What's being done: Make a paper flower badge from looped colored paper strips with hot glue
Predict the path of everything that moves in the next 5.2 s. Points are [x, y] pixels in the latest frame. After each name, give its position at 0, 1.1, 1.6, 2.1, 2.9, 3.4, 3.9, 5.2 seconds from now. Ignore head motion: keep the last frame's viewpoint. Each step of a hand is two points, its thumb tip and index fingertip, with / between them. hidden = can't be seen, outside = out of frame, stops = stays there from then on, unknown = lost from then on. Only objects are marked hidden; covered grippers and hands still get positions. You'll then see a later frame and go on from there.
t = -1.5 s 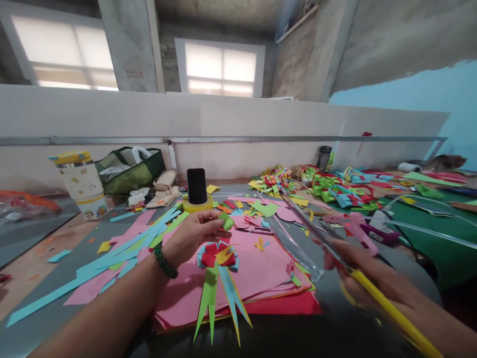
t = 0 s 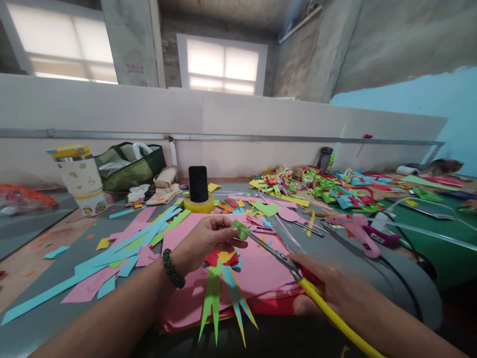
large scissors with yellow and red handles: [300, 275] [333, 262] stops
pink hot glue gun: [356, 228] [356, 228] [318, 229] [258, 231] [244, 237] [244, 237] [243, 239] [351, 206]
small green paper loop: [241, 231] [208, 272] [206, 295] [206, 298] [207, 303] [205, 301] [206, 302] hidden
left hand: [246, 231]/[237, 234] [212, 262]/[214, 270] [215, 282]/[210, 292] unknown
right hand: [288, 299]/[280, 260] [335, 259]/[336, 259] unknown

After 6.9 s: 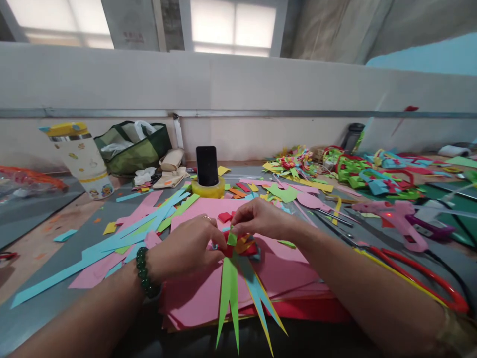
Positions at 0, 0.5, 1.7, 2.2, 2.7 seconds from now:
right hand: [232, 233]/[234, 233] [238, 238]/[233, 242] [253, 247]/[239, 258] [250, 244]/[233, 253] [248, 245]/[236, 253]

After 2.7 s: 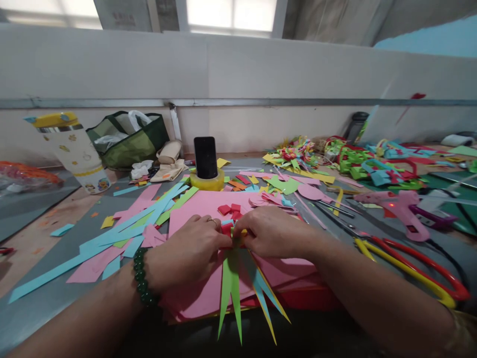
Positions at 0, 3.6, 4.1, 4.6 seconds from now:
left hand: [223, 251]/[231, 257] [213, 201]/[212, 201] [216, 202]/[214, 202] [219, 207]/[219, 208]

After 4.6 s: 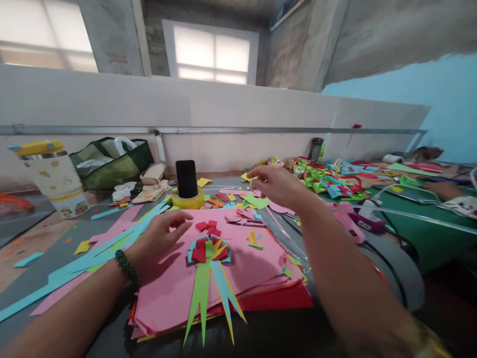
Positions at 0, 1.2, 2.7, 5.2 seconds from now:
pink hot glue gun: [346, 217] [346, 217] [243, 237] [337, 203]
looped green paper strip: hidden [219, 209] [190, 273] [187, 264]
left hand: [193, 222]/[194, 223] [219, 217]/[215, 209] [193, 277]/[195, 286] [199, 267]/[188, 279]
right hand: [251, 187]/[247, 185] [216, 200]/[217, 199] [243, 255]/[234, 250] [329, 203]/[350, 224]

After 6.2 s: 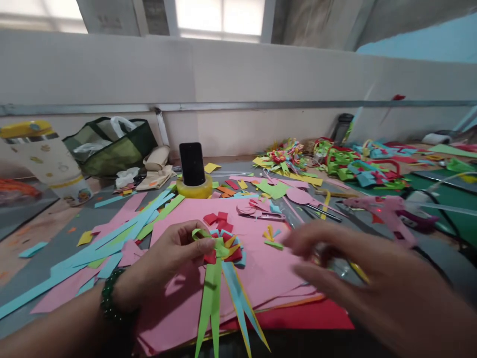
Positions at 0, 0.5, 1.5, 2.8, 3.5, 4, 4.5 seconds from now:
looped green paper strip: [201, 235] [207, 238] [214, 242] stops
left hand: [222, 240]/[208, 252] [213, 237]/[206, 244] [213, 240]/[211, 226] [210, 249]/[211, 220] [192, 238]/[199, 221] [190, 226]/[193, 216] [194, 228]/[194, 220]
right hand: [271, 263]/[269, 253] [214, 247]/[221, 245] [231, 250]/[217, 252] [229, 249]/[222, 257] [233, 250]/[226, 258] unknown

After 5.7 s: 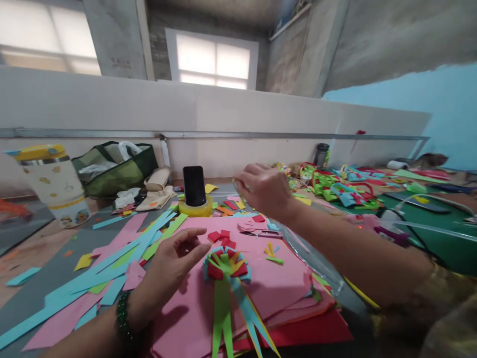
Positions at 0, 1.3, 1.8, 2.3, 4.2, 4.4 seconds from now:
pink hot glue gun: [367, 223] [367, 223] [328, 238] [273, 259] hidden hidden
looped green paper strip: [236, 185] [217, 309] [214, 313] [210, 318] [212, 318] hidden
left hand: [211, 241]/[208, 233] [210, 306]/[217, 298] unknown
right hand: [237, 180]/[235, 182] [343, 264]/[360, 285] unknown

